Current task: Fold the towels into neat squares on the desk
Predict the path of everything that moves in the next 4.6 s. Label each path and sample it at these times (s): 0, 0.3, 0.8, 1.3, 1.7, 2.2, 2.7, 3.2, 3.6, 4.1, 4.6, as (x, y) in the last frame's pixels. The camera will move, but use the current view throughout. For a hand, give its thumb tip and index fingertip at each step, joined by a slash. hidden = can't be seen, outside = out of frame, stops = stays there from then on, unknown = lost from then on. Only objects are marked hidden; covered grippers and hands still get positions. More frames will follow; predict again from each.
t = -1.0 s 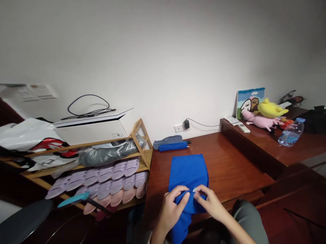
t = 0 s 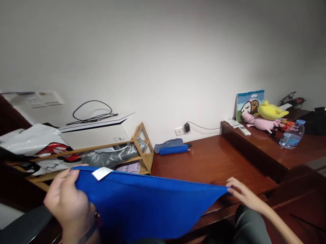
blue towel with white tag: (145, 205) (175, 195) (195, 165) (193, 173) (196, 181) (198, 186) (198, 189) (199, 189) (197, 184) stops
left hand: (80, 169)/(81, 168) (98, 169)/(97, 170) (136, 146)/(136, 148) (148, 187)/(148, 191) (153, 202)/(154, 200) (152, 211)/(153, 207) (146, 224)/(150, 215) (150, 221)/(151, 209) (163, 179)/(162, 173) stops
right hand: (227, 190)/(227, 193) (250, 185)/(257, 190) (241, 146)/(242, 145) (242, 174)/(240, 175) (248, 187)/(245, 188) (251, 191)/(250, 191) (255, 194)/(253, 193) (202, 176)/(199, 172) (194, 181)/(193, 174) (169, 179)/(170, 171) (226, 161)/(229, 156)

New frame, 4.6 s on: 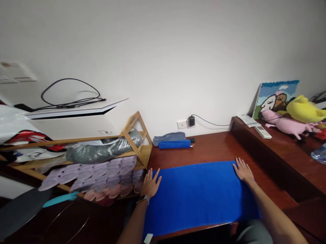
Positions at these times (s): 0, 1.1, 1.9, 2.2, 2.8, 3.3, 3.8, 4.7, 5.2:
left hand: (160, 177)/(159, 169) (158, 176)/(155, 168) (158, 176)/(155, 168) (158, 176)/(153, 168) (157, 176)/(153, 169) (157, 176)/(153, 168) (157, 176)/(153, 168) (156, 176)/(152, 168) (158, 190)/(159, 179)
right hand: (233, 164)/(236, 158) (177, 179)/(178, 169) (234, 166)/(235, 159) (213, 164)/(213, 156) (206, 169)/(205, 160) (233, 165)/(233, 158) (180, 173)/(180, 164) (232, 167)/(232, 159) (194, 182)/(194, 171)

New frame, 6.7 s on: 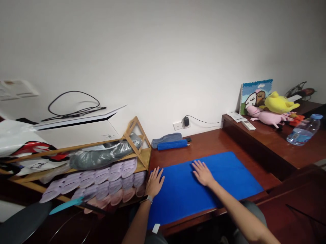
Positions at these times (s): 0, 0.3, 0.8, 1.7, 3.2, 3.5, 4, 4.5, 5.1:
blue towel with white tag: (200, 186) (200, 186) (200, 186) (200, 186) (200, 186) (200, 186) (197, 181) (198, 183) (191, 188)
left hand: (163, 177)/(163, 169) (164, 177)/(162, 169) (164, 177)/(161, 169) (164, 176)/(158, 169) (162, 175)/(157, 168) (161, 176)/(156, 169) (230, 184)/(230, 182) unknown
right hand: (194, 171)/(192, 164) (168, 177)/(168, 169) (223, 157)/(225, 151) (171, 173)/(170, 164) (230, 152)/(228, 150) (232, 152)/(230, 149) (231, 152)/(230, 152) (231, 150)/(231, 151) (214, 145)/(212, 146)

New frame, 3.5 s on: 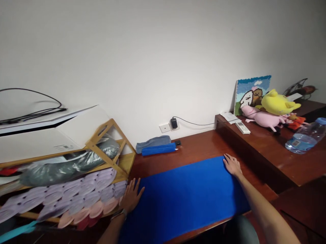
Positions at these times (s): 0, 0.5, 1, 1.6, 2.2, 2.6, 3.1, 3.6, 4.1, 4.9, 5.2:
blue towel with white tag: (186, 197) (182, 196) (183, 198) (171, 209) (157, 218) (160, 215) (154, 216) (149, 228) outside (182, 200) (174, 197)
left hand: (142, 188)/(138, 179) (218, 203)/(219, 198) unknown
right hand: (224, 159)/(223, 155) (223, 159)/(223, 158) (224, 157)/(224, 158) (202, 154)/(201, 154) (129, 187)/(128, 187) unknown

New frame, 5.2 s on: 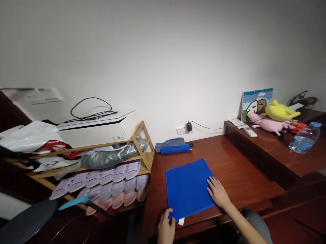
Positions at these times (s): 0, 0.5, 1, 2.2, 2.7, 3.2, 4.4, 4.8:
left hand: (171, 216)/(173, 211) (169, 218)/(171, 215) (179, 196)/(182, 191) (182, 174)/(181, 167) (191, 174)/(187, 167) (175, 176)/(171, 168) (181, 173)/(176, 166) (177, 174)/(172, 167)
right hand: (206, 188)/(204, 181) (205, 174)/(206, 167) (202, 170)/(204, 164) (198, 171)/(199, 164) (199, 172)/(199, 165) (201, 169)/(203, 163) unknown

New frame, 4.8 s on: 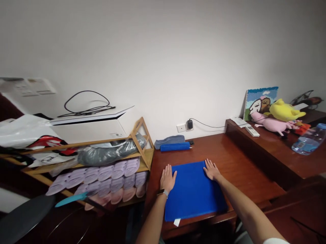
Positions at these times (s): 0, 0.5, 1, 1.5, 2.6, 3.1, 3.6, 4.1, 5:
left hand: (177, 172)/(172, 165) (207, 187)/(204, 176) (177, 192)/(171, 182) (182, 191)/(178, 180) (190, 171)/(186, 163) (175, 173)/(172, 166) (200, 169)/(198, 161) (180, 171)/(176, 164) (210, 189)/(206, 178)
right hand: (205, 168)/(206, 161) (207, 186)/(209, 176) (206, 186)/(209, 175) (203, 180)/(207, 171) (201, 170)/(203, 163) (200, 170)/(204, 163) (201, 169)/(202, 161) (200, 168)/(202, 161) (208, 188)/(210, 177)

